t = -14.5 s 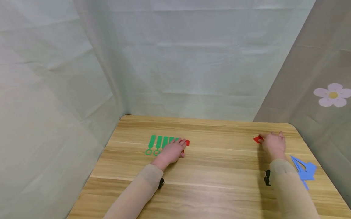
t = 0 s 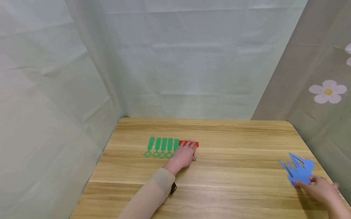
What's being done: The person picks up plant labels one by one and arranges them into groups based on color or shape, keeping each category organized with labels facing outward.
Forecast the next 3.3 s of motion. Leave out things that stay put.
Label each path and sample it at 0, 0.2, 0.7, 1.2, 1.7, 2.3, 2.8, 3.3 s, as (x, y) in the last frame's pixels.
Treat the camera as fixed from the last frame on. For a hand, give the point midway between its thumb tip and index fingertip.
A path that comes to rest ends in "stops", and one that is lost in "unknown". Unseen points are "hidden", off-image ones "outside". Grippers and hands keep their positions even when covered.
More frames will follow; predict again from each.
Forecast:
blue T-shaped plant label: hidden hidden hidden (277, 164) (266, 161) (249, 156) (232, 152) (220, 149)

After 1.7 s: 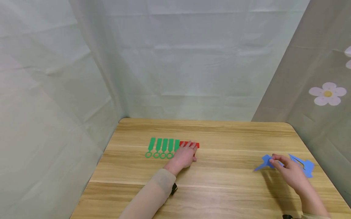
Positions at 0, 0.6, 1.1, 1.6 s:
blue T-shaped plant label: (267, 162) (249, 157) (232, 153) (220, 149)
right hand: (265, 159) (247, 157) (230, 150) (219, 146)

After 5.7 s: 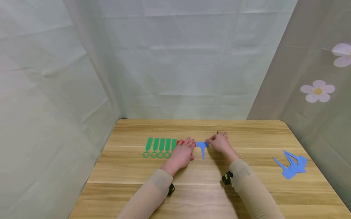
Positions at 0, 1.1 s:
right hand: (202, 143) (211, 141)

